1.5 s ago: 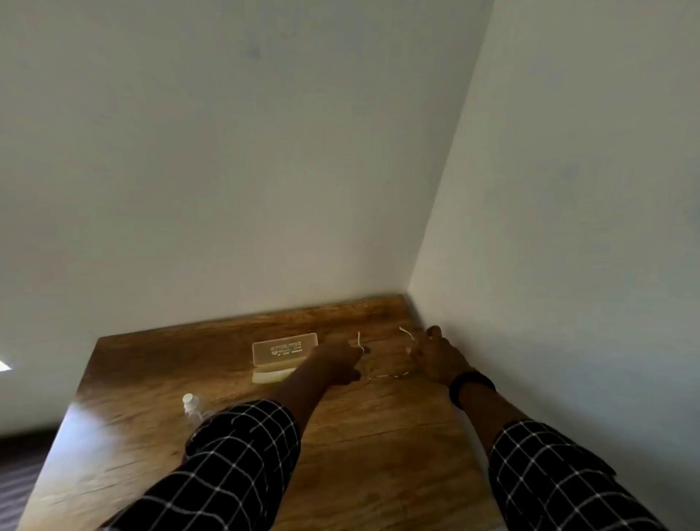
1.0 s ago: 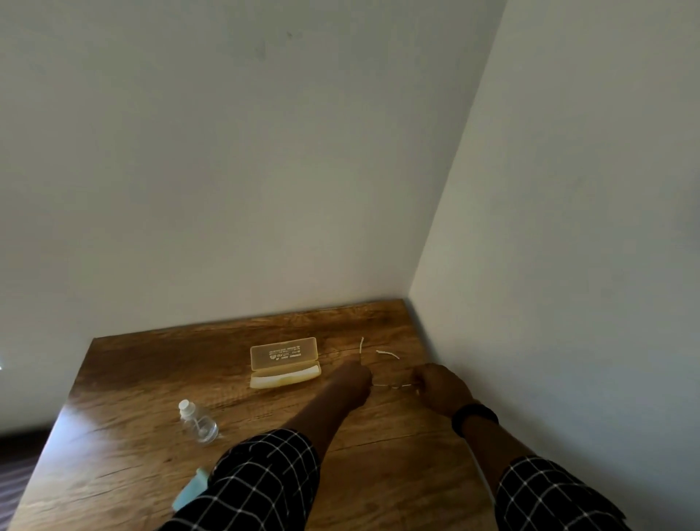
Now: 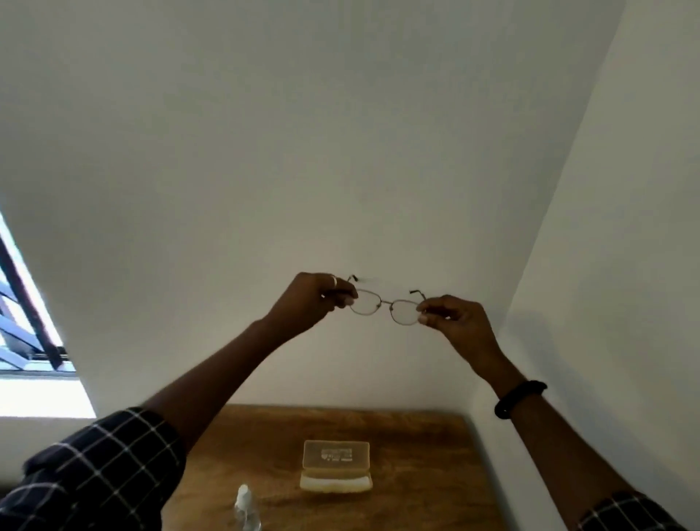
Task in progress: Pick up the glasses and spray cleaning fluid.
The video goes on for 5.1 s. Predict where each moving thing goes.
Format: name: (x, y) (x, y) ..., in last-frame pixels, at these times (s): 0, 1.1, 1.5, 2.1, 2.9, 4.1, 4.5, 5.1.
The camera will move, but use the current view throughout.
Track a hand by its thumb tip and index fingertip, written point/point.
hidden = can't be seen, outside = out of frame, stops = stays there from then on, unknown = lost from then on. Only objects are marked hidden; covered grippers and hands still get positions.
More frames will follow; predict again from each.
metal-framed eyeglasses: (386, 303) (357, 166) (295, 207) (266, 285) (247, 322) (353, 294) (364, 294) (359, 298)
small clear spray bottle: (247, 511) (247, 511) (247, 511) (247, 511) (238, 514) (340, 358) (349, 356) (359, 360)
left hand: (335, 300)/(349, 297) (272, 179)/(286, 159) (226, 218)/(242, 198) (204, 291)/(215, 277) (178, 331)/(189, 315) (297, 303)/(303, 287) (307, 304)/(314, 288) (300, 308)/(309, 291)
right hand: (419, 321)/(420, 311) (434, 167)/(418, 158) (358, 211)/(353, 199) outside/(240, 472) outside/(240, 486) (311, 362)/(329, 303) (313, 359)/(335, 302) (320, 365)/(346, 308)

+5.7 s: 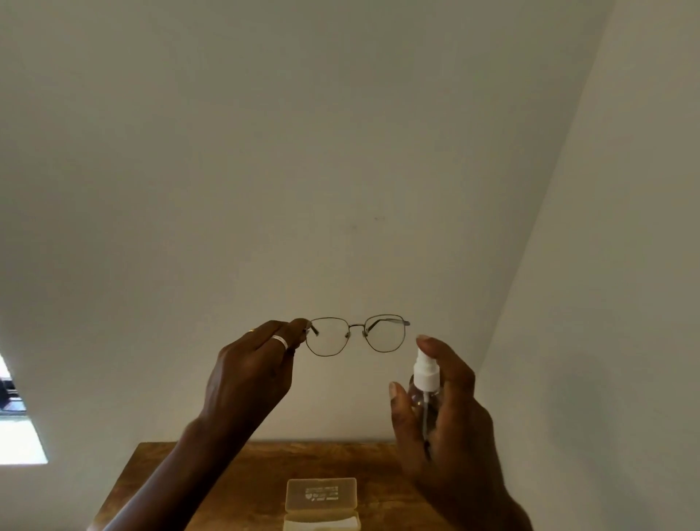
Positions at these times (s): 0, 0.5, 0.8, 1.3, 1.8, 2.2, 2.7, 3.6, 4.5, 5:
metal-framed eyeglasses: (357, 328) (356, 335) (365, 350) (384, 353) (414, 351) (409, 364) (355, 349) (340, 338) stops
small clear spray bottle: (425, 396) (432, 378) (403, 359) (416, 353) (434, 387) (419, 405) (378, 516) (316, 395) (321, 395) (380, 393)
left hand: (292, 343)/(298, 323) (293, 342)/(301, 323) (302, 349)/(310, 333) (321, 373)/(322, 348) (379, 393)/(388, 374) (360, 382)/(369, 373) (289, 359)/(304, 349) (273, 338)/(288, 332) stops
right hand: (383, 399)/(422, 343) (393, 376)/(418, 326) (379, 362)/(386, 350) (387, 355)/(403, 357) (412, 361)/(414, 353) (408, 366)/(409, 372) (376, 469)/(358, 488) (292, 408)/(313, 342) (296, 404)/(317, 344) (355, 382)/(384, 342)

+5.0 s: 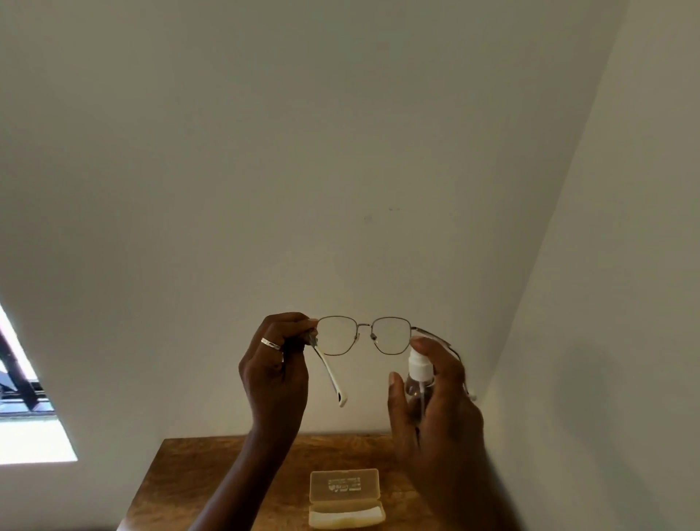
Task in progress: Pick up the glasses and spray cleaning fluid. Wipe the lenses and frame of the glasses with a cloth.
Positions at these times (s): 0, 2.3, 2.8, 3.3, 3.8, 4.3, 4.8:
metal-framed eyeglasses: (364, 327) hidden hidden (261, 382) (261, 384) (292, 386) (319, 389)
small clear spray bottle: (419, 389) hidden (263, 528) stops

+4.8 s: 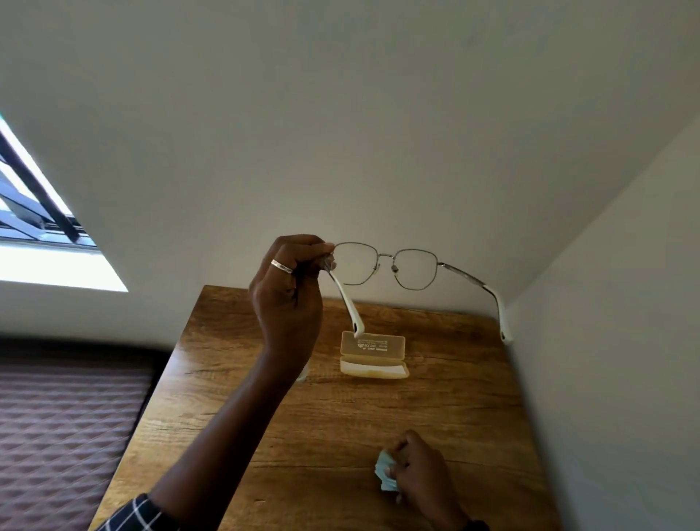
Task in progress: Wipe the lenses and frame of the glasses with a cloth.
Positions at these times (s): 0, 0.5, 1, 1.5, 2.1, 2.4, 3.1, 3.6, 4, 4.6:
metal-framed eyeglasses: (385, 258) (396, 257) (439, 236) (482, 165) (519, 153) (489, 148) (470, 150) (506, 157) (480, 174) (476, 179)
light blue cleaning cloth: (386, 470) (385, 453) (431, 302) (468, 162) (501, 162) (440, 177) (451, 188) (566, 156) (526, 189) (510, 194)
left hand: (312, 258)/(326, 247) (321, 257)/(334, 246) (359, 234)/(375, 223) (396, 177)/(413, 163) (405, 162)/(435, 150) (388, 165)/(408, 147) (363, 164)/(389, 143) (391, 173)/(431, 153) (372, 188)/(416, 160) (376, 182)/(402, 164)
right hand: (386, 471)/(391, 454) (393, 466)/(390, 442) (434, 312)/(444, 296) (468, 164)/(478, 147) (494, 152)/(510, 149) (439, 186)/(443, 171) (457, 198)/(463, 183) (596, 162)/(584, 159) (538, 206)/(546, 184) (533, 210)/(531, 184)

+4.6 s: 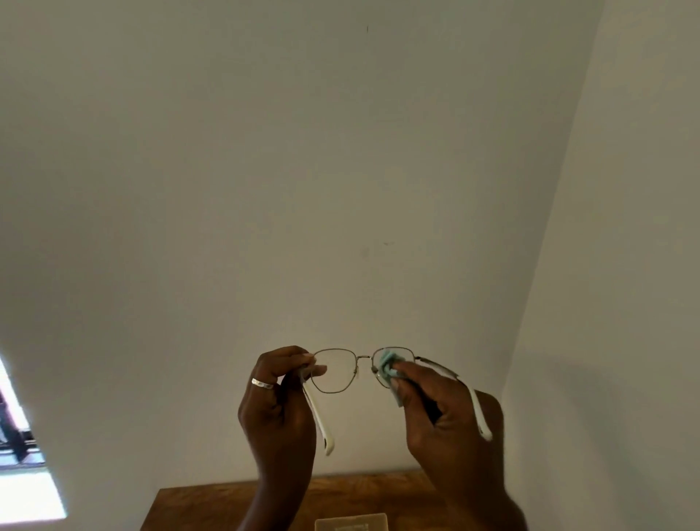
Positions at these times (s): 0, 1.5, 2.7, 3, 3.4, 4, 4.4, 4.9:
metal-framed eyeglasses: (364, 359) (396, 362) (377, 367) (372, 371) (373, 372) (365, 378) (368, 387) (363, 397)
light blue cleaning cloth: (388, 367) (370, 379) (409, 367) (422, 362) (434, 357) (457, 360) (419, 370) (416, 391)
left hand: (294, 372)/(307, 359) (358, 387)/(358, 379) (369, 404)/(363, 395) (369, 412)/(366, 401) (367, 413)/(363, 404) (323, 393)/(325, 389) (314, 392)/(321, 387) (305, 394)/(315, 392)
right hand: (400, 379)/(399, 358) (369, 384)/(372, 375) (405, 363)/(405, 361) (428, 366)/(415, 359) (443, 363)/(431, 353) (462, 363)/(460, 359) (424, 375)/(424, 360) (427, 401)/(413, 379)

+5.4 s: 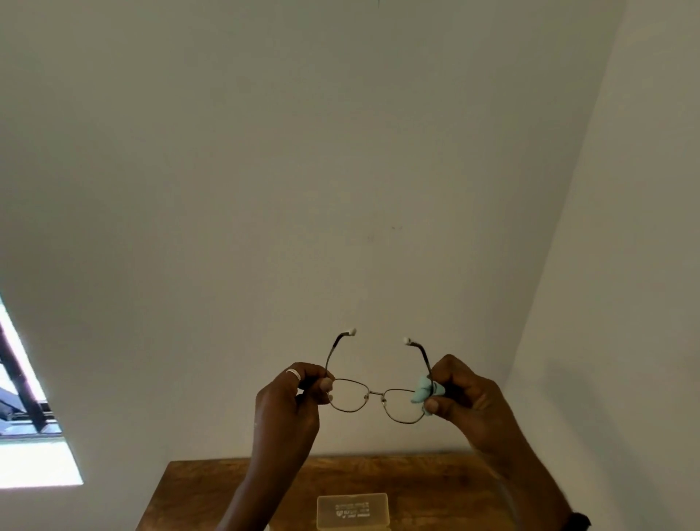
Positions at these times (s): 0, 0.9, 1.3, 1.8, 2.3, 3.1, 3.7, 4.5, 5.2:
metal-framed eyeglasses: (375, 394) (390, 401) (378, 401) (365, 387) (366, 394) (395, 409) (409, 407) (400, 384) (400, 384)
light blue cleaning cloth: (427, 390) (440, 353) (499, 343) (380, 424) (383, 411) (437, 424) (445, 436) (375, 383) (369, 407)
left hand: (319, 383)/(331, 381) (326, 391)/(342, 386) (338, 398)/(340, 392) (349, 384)/(351, 385) (360, 387)/(362, 390) (383, 414)/(387, 414) (360, 432)/(369, 425) (347, 393)/(359, 387) (346, 394)/(354, 388)
right hand: (419, 402)/(432, 395) (438, 368)/(440, 357) (495, 354)/(489, 341) (361, 432)/(370, 409) (370, 409)/(378, 403) (434, 407)/(428, 405) (447, 420)/(439, 417) (368, 403)/(371, 379) (370, 433)/(367, 414)

